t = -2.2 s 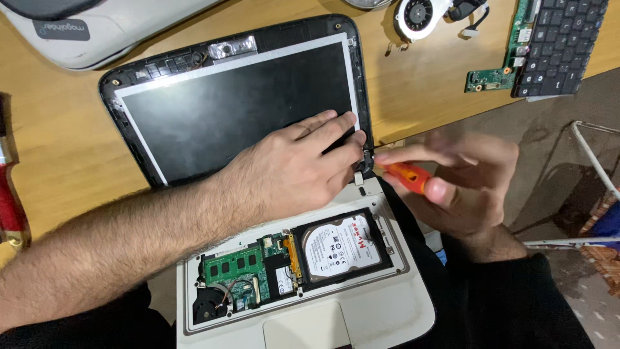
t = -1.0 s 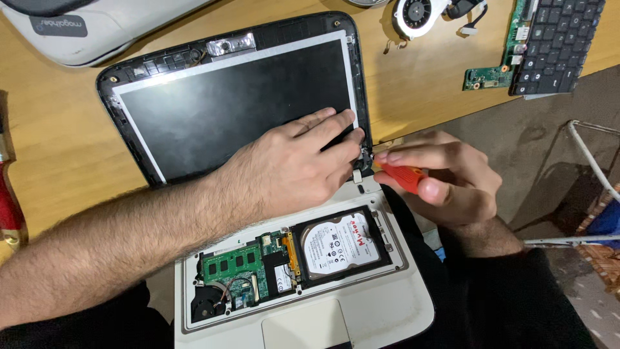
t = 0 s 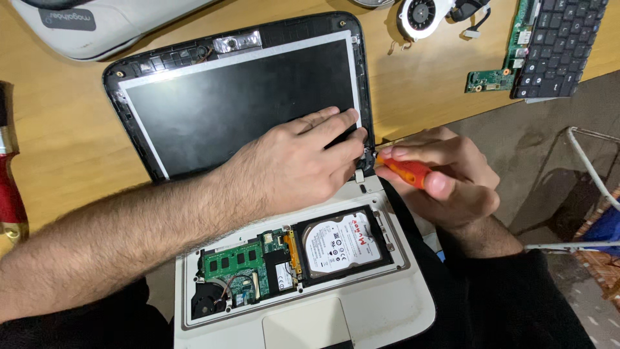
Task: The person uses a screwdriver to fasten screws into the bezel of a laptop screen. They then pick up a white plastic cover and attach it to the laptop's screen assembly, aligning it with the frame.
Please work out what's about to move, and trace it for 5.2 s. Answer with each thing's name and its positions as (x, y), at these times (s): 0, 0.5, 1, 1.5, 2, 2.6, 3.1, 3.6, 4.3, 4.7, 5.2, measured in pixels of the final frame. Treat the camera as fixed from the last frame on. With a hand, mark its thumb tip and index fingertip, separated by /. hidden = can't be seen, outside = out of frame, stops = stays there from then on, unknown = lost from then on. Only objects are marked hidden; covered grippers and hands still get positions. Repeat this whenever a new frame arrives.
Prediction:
orange-handled screwdriver: (406, 172) (405, 174) (457, 143) (432, 154) (411, 171) (396, 173) (395, 171) (391, 174) (393, 177) (406, 179) (395, 181)
white laptop with exposed internals: (276, 196) (275, 196) (279, 199) (282, 205) (279, 210) (281, 208) (284, 204) (282, 206) (281, 208) (284, 212) (271, 219)
left hand: (353, 162)/(344, 156) (353, 161)/(346, 153) (341, 151)/(354, 156) (182, 181)/(167, 200) (172, 225)/(177, 216) (170, 223)/(198, 203) (168, 221)/(212, 194) (168, 221)/(207, 186) (178, 216)/(198, 220) (171, 224)/(185, 235) (157, 236)/(178, 241)
right hand: (376, 171)/(440, 180) (376, 177)/(432, 184) (443, 145)/(509, 115) (392, 150)/(404, 126) (374, 170)/(383, 141) (372, 169)/(376, 144) (375, 166)/(376, 144) (370, 170)/(372, 149) (367, 172)/(371, 143) (376, 171)/(377, 143) (366, 175)/(371, 153)

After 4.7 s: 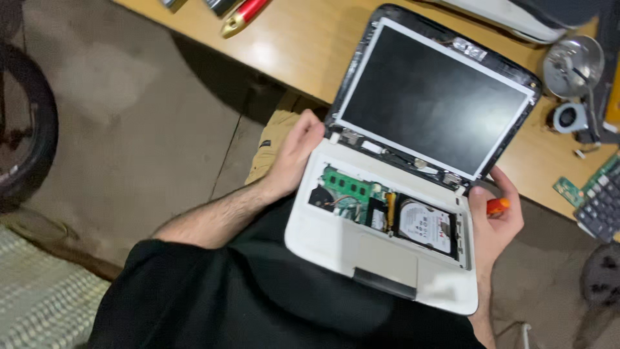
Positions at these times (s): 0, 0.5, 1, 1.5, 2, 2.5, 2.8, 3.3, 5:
orange-handled screwdriver: (496, 207) (478, 206) (498, 189) (491, 191) (497, 197) (504, 183) (516, 163) (510, 148) (506, 148)
white laptop with exposed internals: (397, 173) (375, 176) (388, 162) (385, 160) (378, 154) (394, 160) stops
left hand: (320, 125)/(317, 140) (320, 124)/(317, 140) (327, 107)/(334, 99) (324, 113)/(331, 98) (328, 100)/(331, 75) (328, 98)/(333, 85) (244, 35)/(241, 41) outside outside
right hand: (478, 188)/(489, 171) (460, 188)/(468, 177) (472, 187)/(498, 156) (471, 185)/(500, 153) (482, 187)/(507, 152) (483, 177)/(506, 142) (488, 151)/(511, 124) (484, 133)/(495, 126) (479, 135)/(493, 125)

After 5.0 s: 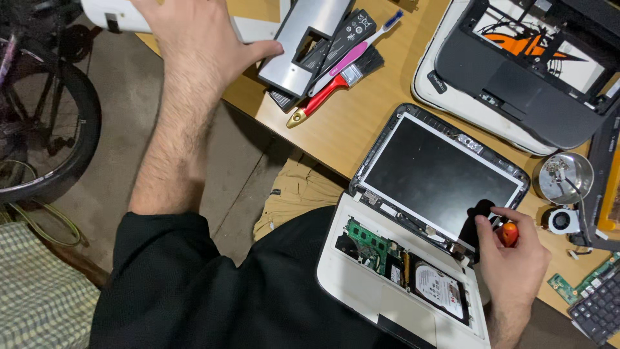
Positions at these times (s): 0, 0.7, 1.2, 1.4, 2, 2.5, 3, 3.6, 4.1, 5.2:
orange-handled screwdriver: (507, 233) (538, 252) (545, 251) (546, 253) (543, 254) (549, 323) (557, 327) (539, 325) hidden (516, 281)
white plastic screen bezel: (184, 15) (436, 124) (489, 168) (477, 170) (483, 171) (441, 273) (435, 275) (429, 274) (446, 222) (592, 127)
grey cover panel with cutout: (312, 34) (292, 59) stops
left hand: (278, 43)/outside (424, 209)/(392, 170) (434, 201)/(444, 189) (358, 135)/(361, 139) (360, 172)/(367, 157) (371, 174)/(376, 180) (371, 188)/(373, 194) (371, 187)/(365, 190) (326, 174)/(334, 164) (388, 110)/(383, 110)
right hand: (483, 219)/(493, 212) (517, 233)/(513, 215) (514, 237)/(545, 218) (517, 241)/(549, 220) (512, 240)/(540, 220) (509, 284)/(528, 305) (536, 307)/(508, 304) (497, 302)/(501, 305) (553, 289)/(569, 275) (499, 265)/(504, 264)

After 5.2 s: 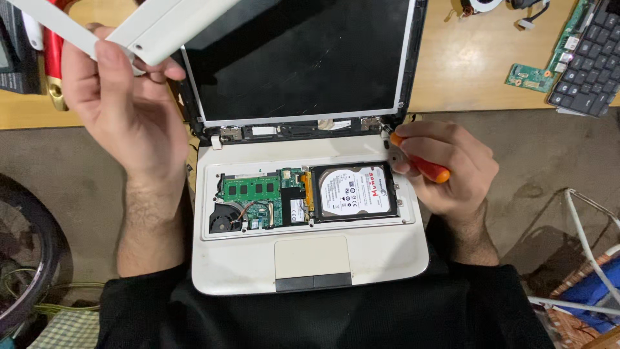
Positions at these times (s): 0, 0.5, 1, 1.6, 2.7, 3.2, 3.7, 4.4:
orange-handled screwdriver: (423, 165) (420, 152) (441, 150) (438, 142) hidden (485, 116) (441, 125) (428, 126)
white plastic screen bezel: (145, 24) (166, 25) (166, 18) (153, 20) (308, 25) (314, 58) (295, 64) (287, 57)
left hand: (108, 49)/(116, 42) (125, 57)/(132, 48) (122, 49)/(133, 49) (110, 50)/(119, 46) (159, 90)/(188, 79) (192, 133)/(202, 128) (194, 130)/(184, 106) (198, 134)/(175, 107)
right hand: (398, 156)/(407, 148) (390, 146)/(409, 132) (417, 152)/(435, 133) (418, 143)/(434, 128) (464, 74)/(453, 74) (449, 100)/(462, 95) (403, 119)/(415, 102) (396, 123)/(408, 104)

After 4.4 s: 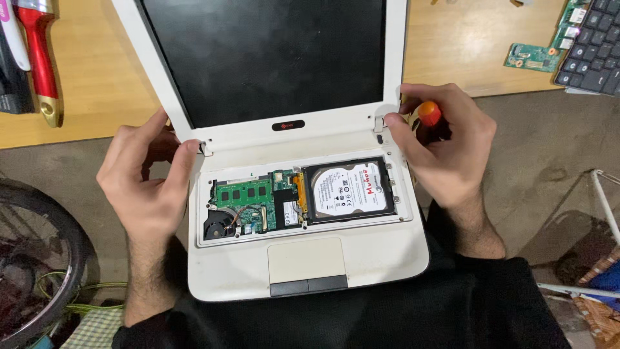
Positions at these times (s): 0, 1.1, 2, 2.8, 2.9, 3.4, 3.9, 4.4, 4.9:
orange-handled screwdriver: (426, 114) (418, 126) (429, 130) (446, 108) (452, 105) (417, 120) (415, 123) (427, 130) (424, 138)
white laptop with exposed internals: (293, 144) (293, 144) (304, 153) (320, 135) (319, 135) (310, 158) (306, 161) (312, 158) (312, 159)
white plastic screen bezel: (271, 53) (274, 53) (299, 83) (307, 62) (312, 63) (311, 84) (307, 74) (326, 88) (322, 109)
left hand: (190, 139)/(165, 114) (196, 141)/(170, 116) (205, 155)/(209, 116) (229, 143)/(206, 106) (225, 143)/(206, 104) (260, 158)/(188, 95) (243, 157)/(189, 100) (220, 155)/(207, 115) (254, 161)/(217, 127)
right hand: (392, 114)/(403, 92) (387, 115)/(406, 80) (394, 129)/(403, 83) (401, 108)/(426, 73) (404, 107)/(438, 75) (363, 145)/(418, 110) (357, 143)/(395, 83) (373, 145)/(427, 118) (371, 151)/(432, 129)

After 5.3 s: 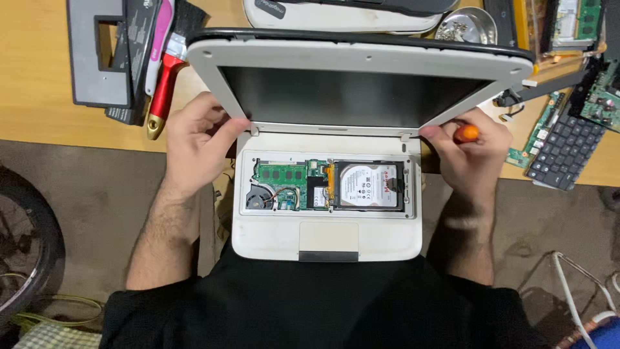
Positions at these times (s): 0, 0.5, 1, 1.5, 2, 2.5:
orange-handled screwdriver: (465, 134) (486, 124) (492, 128) (605, 88) outside outside
white laptop with exposed internals: (331, 139) (332, 141) (325, 156) (328, 100) (336, 93) (347, 99)
white plastic screen bezel: (349, 94) (358, 89) (351, 108) (373, 61) (366, 59) (364, 69)
left hand: (247, 119)/(239, 108) (241, 107)/(247, 99) (227, 95)/(248, 81) (125, 116)/(190, 5) (129, 100)/outside (224, 74)/(173, 35)
right hand: (424, 123)/(441, 133) (454, 111)/(463, 118) (462, 111)/(469, 123) (562, 67)/(573, 29) (605, 68)/outside (589, 68)/outside

